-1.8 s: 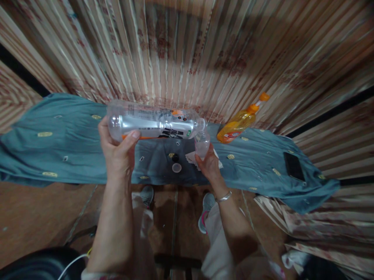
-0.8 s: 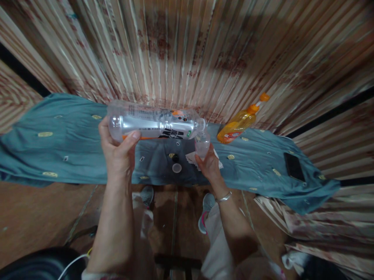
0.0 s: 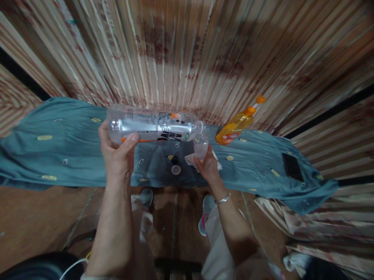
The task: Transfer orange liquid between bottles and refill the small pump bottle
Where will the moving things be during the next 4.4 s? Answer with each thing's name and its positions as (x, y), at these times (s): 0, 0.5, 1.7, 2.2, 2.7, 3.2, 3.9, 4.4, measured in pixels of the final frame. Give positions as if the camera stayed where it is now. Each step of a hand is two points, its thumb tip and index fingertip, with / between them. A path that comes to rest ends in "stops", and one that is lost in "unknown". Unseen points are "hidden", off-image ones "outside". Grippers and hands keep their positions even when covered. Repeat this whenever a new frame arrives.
left hand: (141, 137)/(116, 121) (140, 137)/(115, 120) (138, 134)/(118, 121) (139, 129)/(120, 115) (140, 129)/(122, 116) stops

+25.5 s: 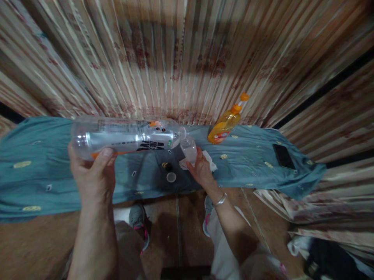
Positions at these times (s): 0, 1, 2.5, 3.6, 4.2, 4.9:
left hand: (118, 149)/(93, 138) (115, 150)/(90, 141) (116, 149)/(88, 141) (116, 150)/(88, 140) (115, 150)/(87, 141) (116, 152)/(85, 137)

